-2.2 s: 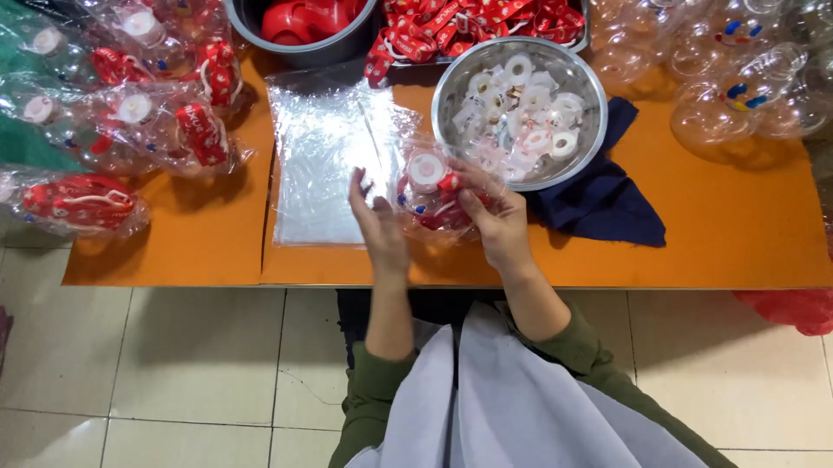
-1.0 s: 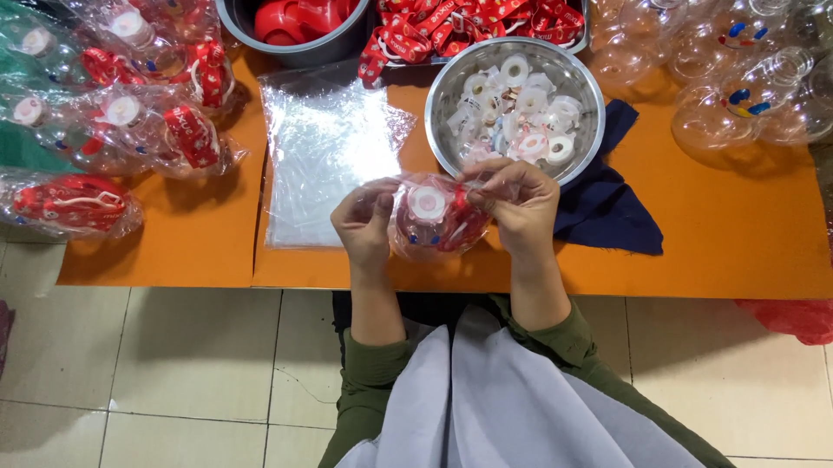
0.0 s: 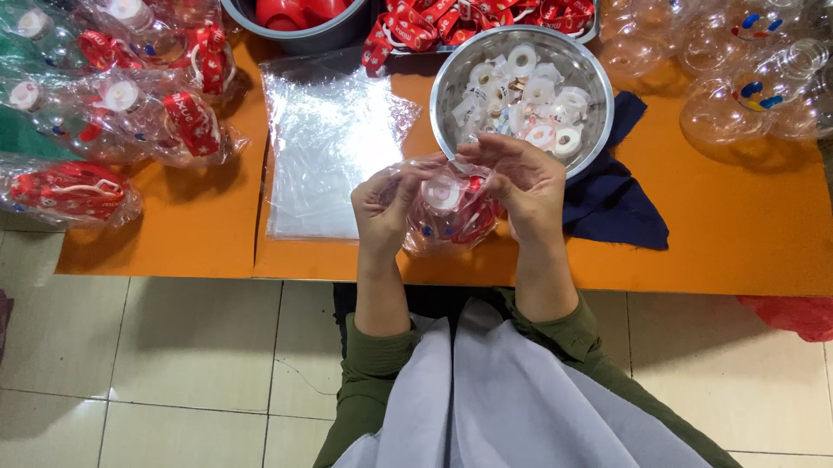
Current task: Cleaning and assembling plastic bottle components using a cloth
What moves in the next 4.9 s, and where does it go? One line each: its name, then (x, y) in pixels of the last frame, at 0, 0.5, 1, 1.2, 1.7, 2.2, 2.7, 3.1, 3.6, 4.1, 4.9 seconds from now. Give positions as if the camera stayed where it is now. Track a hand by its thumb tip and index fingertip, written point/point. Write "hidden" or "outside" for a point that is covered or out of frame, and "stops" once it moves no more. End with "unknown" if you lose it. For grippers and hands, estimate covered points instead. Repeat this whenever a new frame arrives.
bagged clear bottle with white cap and red strap: (449, 208) (453, 215) (452, 221) (451, 221) (450, 224) (452, 229) (453, 232) (455, 233) (454, 235) (453, 232) (463, 228)
left hand: (417, 174)/(436, 174) (395, 176)/(433, 173) (378, 181)/(408, 183) (376, 181)/(409, 184) (365, 235)/(389, 156) (401, 190)/(429, 186) (393, 196)/(420, 185) (400, 193)/(424, 186) (408, 194)/(398, 175) (409, 270)/(365, 270) (475, 217)/(469, 185)
right hand: (486, 180)/(481, 137) (481, 161)/(478, 156) (497, 174)/(486, 177) (499, 175)/(489, 177) (494, 176)/(485, 177) (497, 180)/(483, 184) (495, 199)/(487, 192) (473, 232)/(477, 187) (463, 197)/(472, 194) (470, 194)/(479, 194) (507, 173)/(491, 134)

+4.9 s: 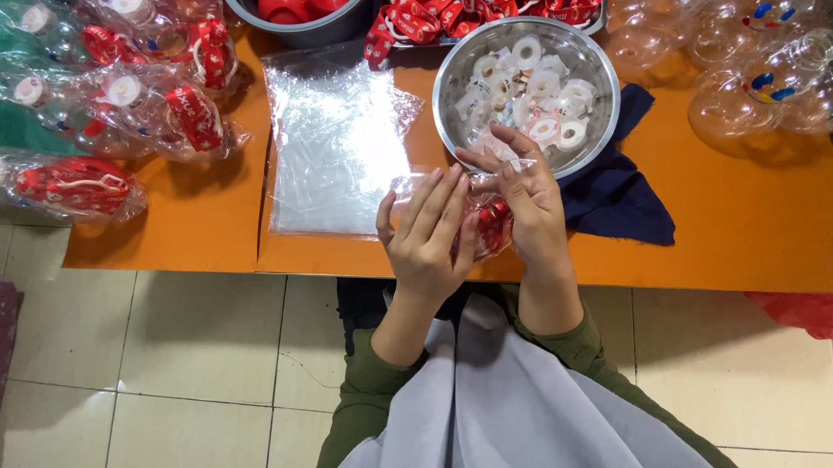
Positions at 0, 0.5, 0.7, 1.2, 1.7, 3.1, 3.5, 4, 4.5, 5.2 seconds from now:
bagged clear bottle with white cap and red strap: (462, 224) (462, 221) (468, 220) (473, 222) (474, 222) (456, 227) (442, 232) (439, 226) (439, 231) (440, 233)
left hand: (475, 213)/(469, 180) (462, 201)/(448, 168) (483, 205)/(458, 169) (493, 208)/(468, 185) (490, 208)/(463, 186) (396, 206)/(373, 167) (390, 183)/(408, 199) (374, 193)/(400, 210) (378, 217)/(355, 212) (394, 218)/(391, 222)
right hand: (506, 168)/(491, 128) (492, 189)/(494, 161) (502, 169)/(492, 177) (529, 174)/(509, 198) (528, 182)/(546, 135) (507, 200)/(515, 179) (426, 250)/(425, 189) (408, 235)/(406, 183) (417, 220)/(424, 206) (417, 226)/(420, 212)

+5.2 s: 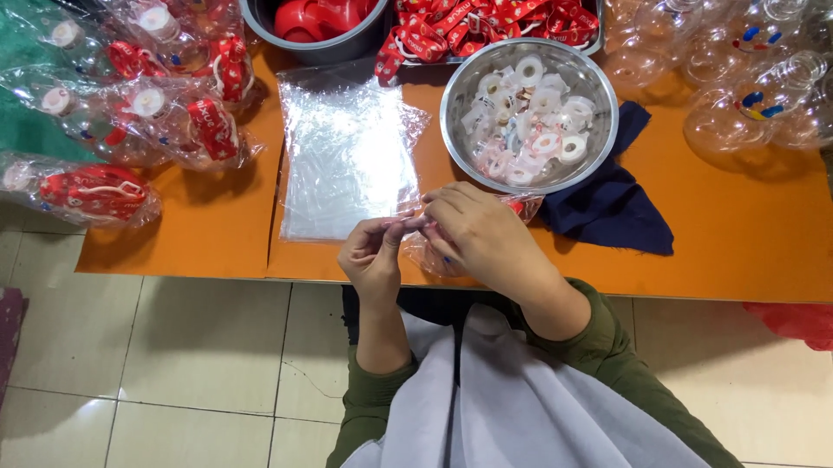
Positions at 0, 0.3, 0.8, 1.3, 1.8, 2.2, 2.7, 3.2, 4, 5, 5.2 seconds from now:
bagged clear bottle with white cap and red strap: (449, 237) (454, 230) (474, 231) (476, 233) (470, 232) (472, 235) (473, 242) (470, 240) (425, 234) (151, 191) (159, 180)
left hand: (405, 222)/(401, 226) (405, 223)/(398, 208) (421, 224)/(433, 203) (428, 233)/(435, 196) (436, 242)/(438, 194) (400, 235)/(399, 212) (395, 225)/(400, 219) (442, 236)/(437, 202) (423, 256)/(403, 214) (132, 221)/(106, 206) (153, 209)/(127, 196)
right hand: (426, 230)/(429, 216) (429, 253)/(432, 193) (495, 222)/(499, 186) (505, 217)/(505, 202) (485, 205)/(484, 200) (538, 209)/(524, 196) (538, 205)/(533, 200) (499, 213)/(491, 195) (469, 238)/(477, 221) (208, 195)/(207, 167) (212, 186)/(206, 162)

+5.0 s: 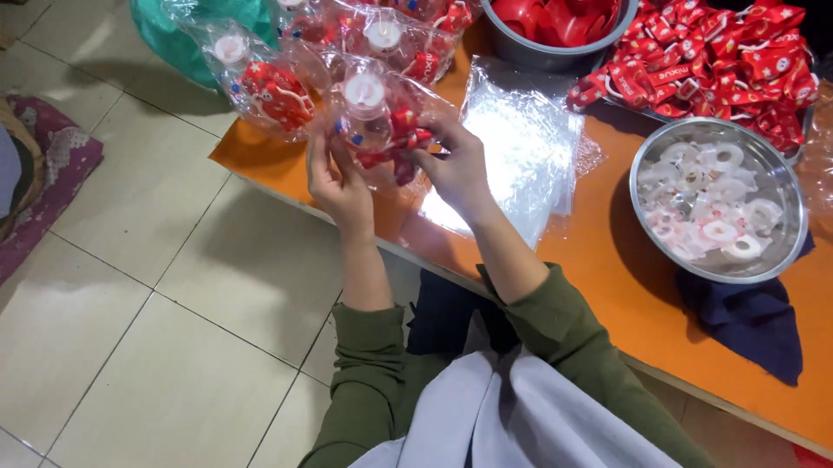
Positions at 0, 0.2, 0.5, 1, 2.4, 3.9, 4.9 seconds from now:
bagged clear bottle with white cap and red strap: (375, 124) (361, 117) (349, 126) (355, 130) (352, 131) (310, 114) (310, 114)
left hand: (336, 142)/(321, 118) (329, 135)/(317, 113) (315, 151)/(304, 134) (332, 164)/(314, 144) (304, 112)/(237, 104) (527, 218)/(530, 207) (821, 284)/outside
right hand: (406, 147)/(418, 121) (392, 137)/(399, 112) (375, 145)/(396, 107) (376, 175)/(389, 135) (357, 174)/(385, 135) (596, 232)/(614, 189) outside

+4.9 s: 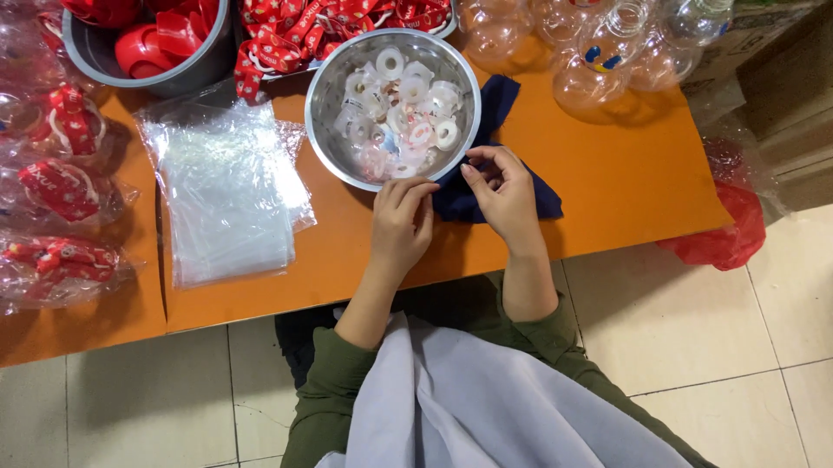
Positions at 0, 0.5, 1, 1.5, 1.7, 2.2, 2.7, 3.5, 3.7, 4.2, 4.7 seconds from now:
clear snowman-shaped bottle with blue eyes: (599, 68) (599, 68) (532, 103) (526, 122) (512, 130) (320, 226) (251, 278) (282, 277) (273, 275) (301, 291) (290, 316)
dark blue cloth: (488, 182) (488, 182) (488, 182) (488, 182) (488, 182) (488, 182) (455, 203) (325, 274) (324, 282) (332, 275) (325, 271)
left hand: (426, 195)/(438, 188) (546, 147)/(553, 130) (554, 130)/(511, 81) (549, 149)/(507, 97) (542, 160)/(489, 102) (335, 242)/(258, 224) (241, 315)/(197, 274) (260, 314)/(239, 267) (256, 310)/(248, 275) (262, 332)/(258, 278) (224, 359)/(245, 294)
right hand: (464, 165)/(467, 155) (578, 134)/(590, 118) (564, 128)/(591, 100) (542, 149)/(540, 143) (535, 161)/(535, 140) (431, 225)/(444, 177) (418, 245)/(427, 229) (283, 316)/(273, 289) (258, 351)/(257, 341) (282, 288)/(282, 286) (293, 300)/(271, 298)

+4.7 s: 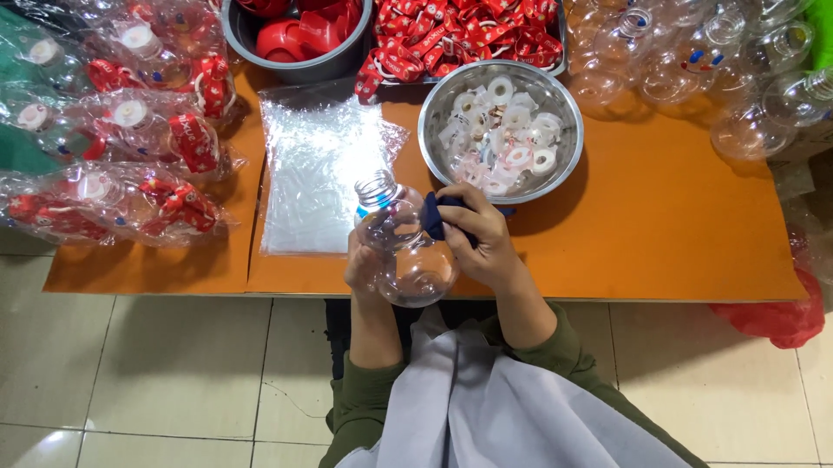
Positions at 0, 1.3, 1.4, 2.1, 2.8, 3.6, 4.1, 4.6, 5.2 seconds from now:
clear snowman-shaped bottle with blue eyes: (406, 243) (423, 238) (420, 235) (421, 222) (402, 211) (412, 223) (379, 204) (419, 244) (367, 216)
dark blue cloth: (442, 216) (458, 210) (458, 208) (461, 218) (443, 208) (446, 203) (431, 221) (458, 221) (418, 230)
left hand: (367, 252)/(397, 203) (392, 250)/(412, 204) (393, 244)/(408, 203) (413, 229)/(399, 186) (364, 221)/(389, 190) (356, 215)/(395, 192) (335, 220)/(355, 184) (360, 213)/(404, 188) (329, 238)/(352, 193)
right hand: (447, 223)/(426, 214) (456, 210)/(447, 206) (456, 209)/(447, 204) (459, 215)/(450, 210) (435, 209)/(436, 204) (455, 198)/(445, 192) (396, 275)/(387, 270) (467, 224)/(451, 217) (410, 285)/(401, 269)

